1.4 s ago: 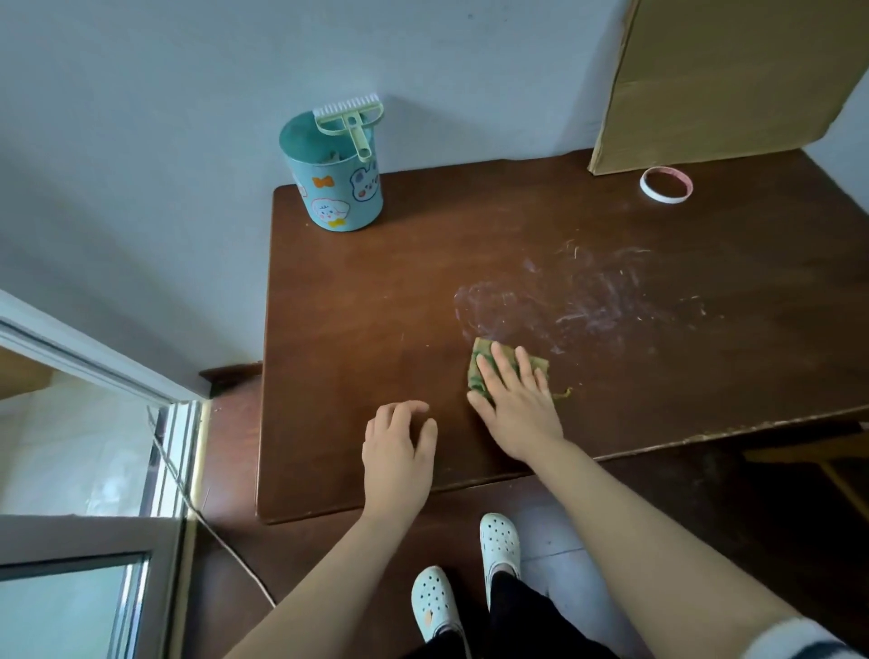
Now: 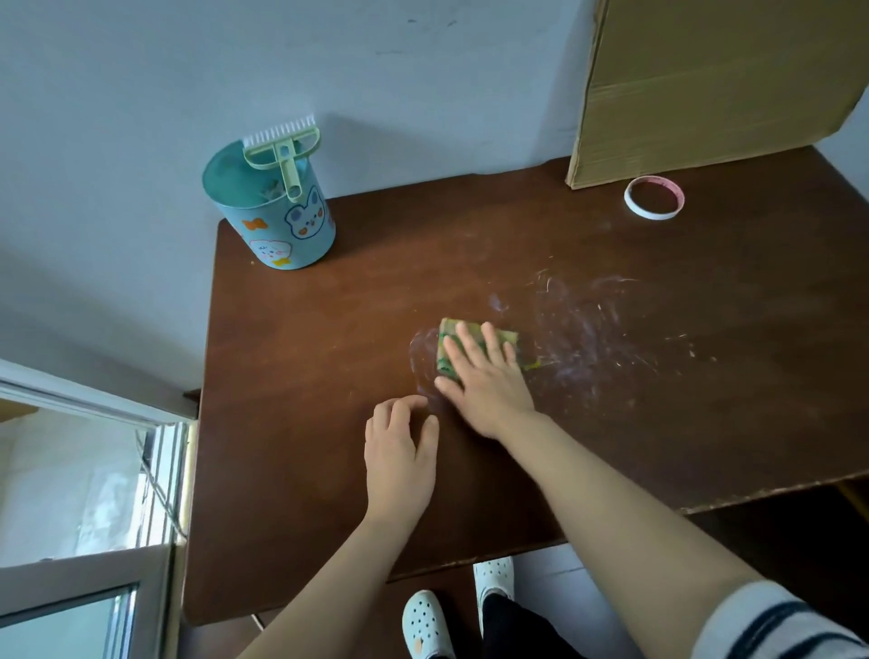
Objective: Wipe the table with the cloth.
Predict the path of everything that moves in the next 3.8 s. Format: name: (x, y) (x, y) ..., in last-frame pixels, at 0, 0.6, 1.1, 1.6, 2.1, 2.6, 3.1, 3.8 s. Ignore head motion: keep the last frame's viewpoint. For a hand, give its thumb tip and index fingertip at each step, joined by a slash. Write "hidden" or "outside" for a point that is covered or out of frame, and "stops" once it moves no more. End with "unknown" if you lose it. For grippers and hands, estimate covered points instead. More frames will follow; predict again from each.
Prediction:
green patterned cloth: (475, 349) (525, 356) (541, 421) (497, 508) (568, 453) (498, 411) (471, 372) (381, 233)
left hand: (428, 416)/(426, 400) (454, 419)/(452, 402) (460, 465)/(456, 444) (462, 493)/(462, 475) (485, 487)/(485, 466) (495, 395)/(489, 383) (458, 355)/(464, 340) (380, 241)/(378, 218)
right hand: (437, 374)/(447, 331) (486, 377)/(499, 336) (501, 450)/(514, 402) (470, 558)/(469, 505) (567, 473)/(565, 439) (490, 398)/(487, 379) (472, 350)/(463, 342) (395, 223)/(383, 208)

